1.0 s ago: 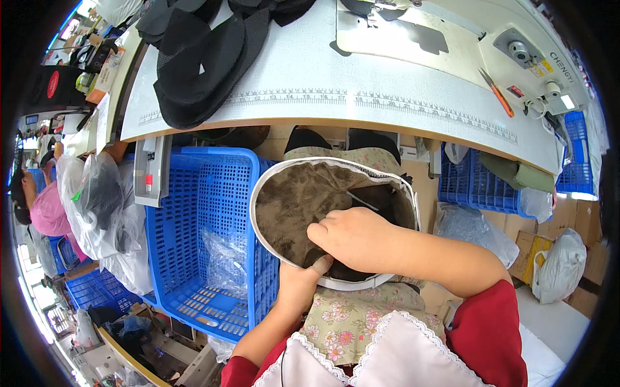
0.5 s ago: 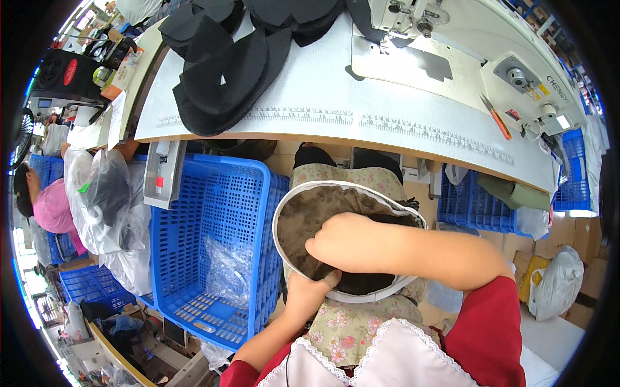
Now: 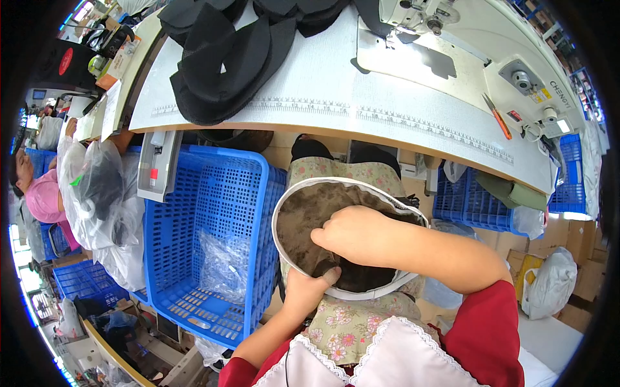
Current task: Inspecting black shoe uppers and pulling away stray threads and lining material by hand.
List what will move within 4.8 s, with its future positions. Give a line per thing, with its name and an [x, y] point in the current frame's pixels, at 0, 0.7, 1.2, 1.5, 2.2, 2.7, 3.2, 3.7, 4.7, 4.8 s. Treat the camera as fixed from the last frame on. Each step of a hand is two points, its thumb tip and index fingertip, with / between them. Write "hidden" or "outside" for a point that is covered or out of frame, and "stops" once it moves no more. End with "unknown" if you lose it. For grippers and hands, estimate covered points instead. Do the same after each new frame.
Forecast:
olive-lined fabric pouch with white rim: [349, 237] [347, 235] [344, 235] [339, 234] [338, 232] [345, 227] [349, 224] [344, 227] stops
left hand: [337, 273]/[327, 244] [338, 271]/[327, 245] [336, 271]/[325, 243] [332, 270]/[324, 248] [330, 263]/[319, 244] [338, 263]/[327, 242] [343, 259]/[332, 237] [337, 263]/[327, 235] stops
right hand: [337, 247]/[337, 241] [335, 250]/[335, 244] [342, 249]/[341, 243] [353, 271]/[352, 265] [351, 277]/[352, 270] [331, 249]/[338, 248] [331, 244]/[338, 243] [321, 220]/[327, 223] [344, 170]/[339, 180] [340, 170]/[336, 181]

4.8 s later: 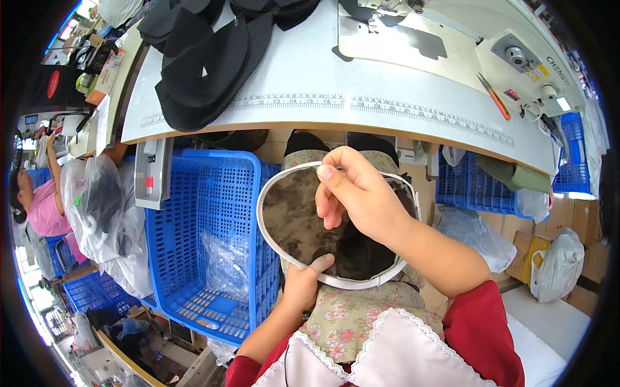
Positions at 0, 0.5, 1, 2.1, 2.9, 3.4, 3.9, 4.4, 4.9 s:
olive-lined fabric pouch with white rim: [338, 224] [335, 223] [317, 215] [324, 207] stops
orange-handled thread snips: [495, 98] [495, 98] [495, 98] [502, 105] [389, 194] [346, 242] [345, 242] [299, 192] hidden
left hand: [335, 259]/[323, 232] [333, 255]/[318, 229] [312, 249]/[250, 226] [344, 247]/[341, 240] [315, 235]/[314, 236] [319, 238]/[316, 237] [325, 240]/[319, 239] [332, 233]/[327, 233] [327, 230]/[320, 230]
right hand: [326, 165]/[324, 177] [315, 174]/[315, 186] [314, 182]/[307, 182] [498, 115]/[501, 100] [409, 205]/[396, 190] [352, 250]/[357, 241] [353, 248]/[358, 241] [313, 203]/[302, 179] [156, 176]/[152, 176]

